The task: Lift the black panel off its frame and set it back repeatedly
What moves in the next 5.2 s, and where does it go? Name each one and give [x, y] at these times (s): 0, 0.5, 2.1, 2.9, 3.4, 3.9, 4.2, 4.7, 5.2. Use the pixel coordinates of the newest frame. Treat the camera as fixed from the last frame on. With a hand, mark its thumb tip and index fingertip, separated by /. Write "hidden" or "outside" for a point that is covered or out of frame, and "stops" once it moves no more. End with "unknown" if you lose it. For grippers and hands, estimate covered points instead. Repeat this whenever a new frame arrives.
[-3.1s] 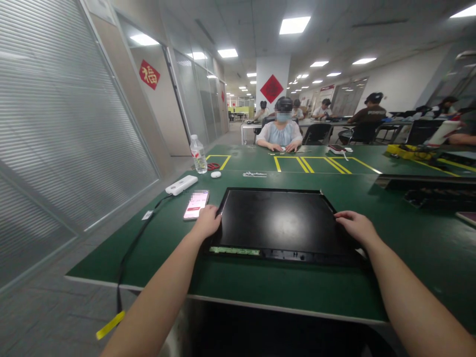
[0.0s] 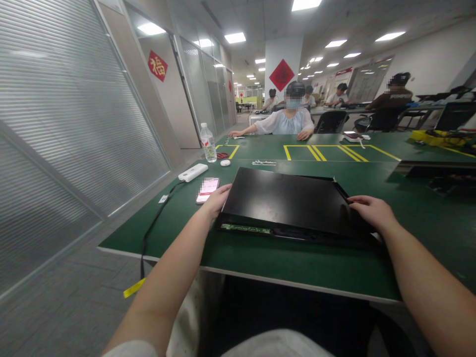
black flat panel: [289, 197] [288, 203] [298, 186] hidden hidden [386, 185] [383, 187] [379, 187] [379, 187]
left hand: [239, 189]/[237, 185] [236, 189]/[235, 189] [235, 183]/[232, 177] [236, 200]/[237, 194] stops
right hand: [350, 204]/[347, 202] [351, 204]/[348, 202] [363, 189]/[357, 183] unknown

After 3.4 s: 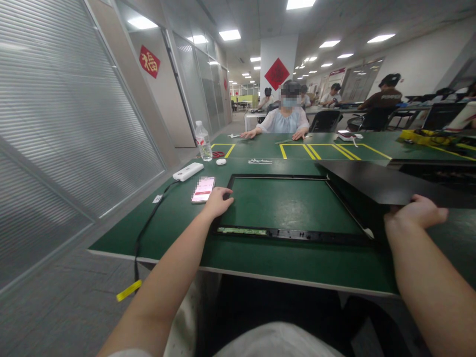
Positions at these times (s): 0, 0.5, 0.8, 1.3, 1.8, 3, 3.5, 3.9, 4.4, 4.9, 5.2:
black flat panel: hidden [378, 183] [375, 184] [371, 184] [371, 184] [352, 176] [311, 184] [291, 187] [278, 189] [281, 192] [281, 191]
left hand: [232, 200]/[234, 194] [232, 200]/[233, 195] [232, 200]/[233, 196] [232, 201]/[233, 196] [232, 201]/[234, 196] [230, 198]/[232, 193] [228, 181]/[231, 185] [226, 186]/[230, 182] [222, 184]/[227, 177] [226, 188]/[227, 182] [227, 188]/[227, 183]

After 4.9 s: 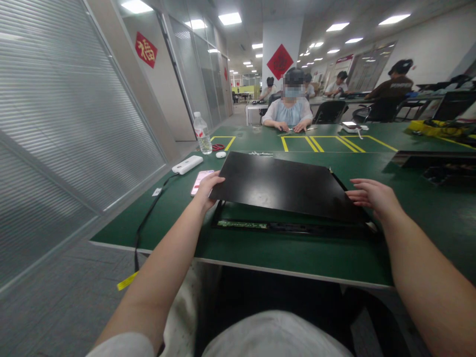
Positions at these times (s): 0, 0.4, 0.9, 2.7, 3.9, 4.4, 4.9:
left hand: [225, 180]/[226, 174] [226, 181]/[226, 176] [226, 182]/[227, 176] [234, 187]/[232, 183] [236, 187]/[235, 183] [236, 187]/[235, 178] [235, 187]/[231, 178]
right hand: [353, 188]/[349, 183] [351, 189]/[346, 184] [351, 187]/[348, 187] [350, 192]/[349, 193] unknown

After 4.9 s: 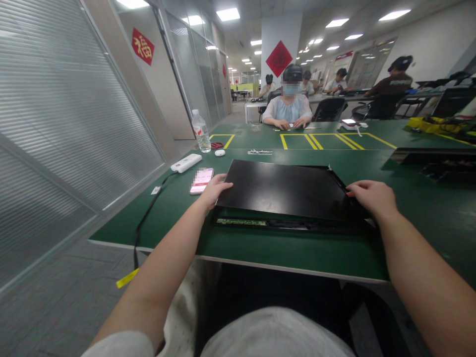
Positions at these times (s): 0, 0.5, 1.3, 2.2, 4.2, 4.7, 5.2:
left hand: [234, 185]/[230, 176] [234, 186]/[231, 176] [234, 186]/[232, 176] [235, 186]/[232, 175] [236, 192]/[232, 188] stops

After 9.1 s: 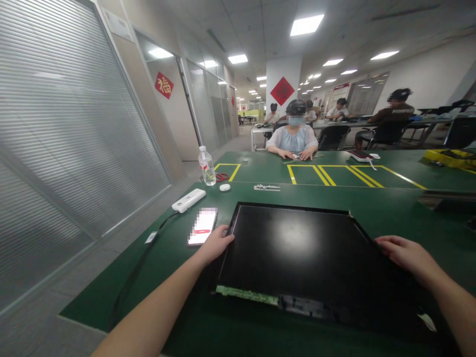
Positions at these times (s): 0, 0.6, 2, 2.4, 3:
black flat panel: [301, 252] [301, 252] [296, 243] stops
left hand: [235, 237]/[235, 232] [236, 241]/[236, 231] [233, 236]/[232, 230] [230, 232]/[228, 227] [237, 228]/[234, 223]
right hand: [378, 241]/[375, 244] [370, 246]/[372, 246] [375, 258]/[367, 249] [375, 251]/[366, 247] [372, 245]/[364, 238]

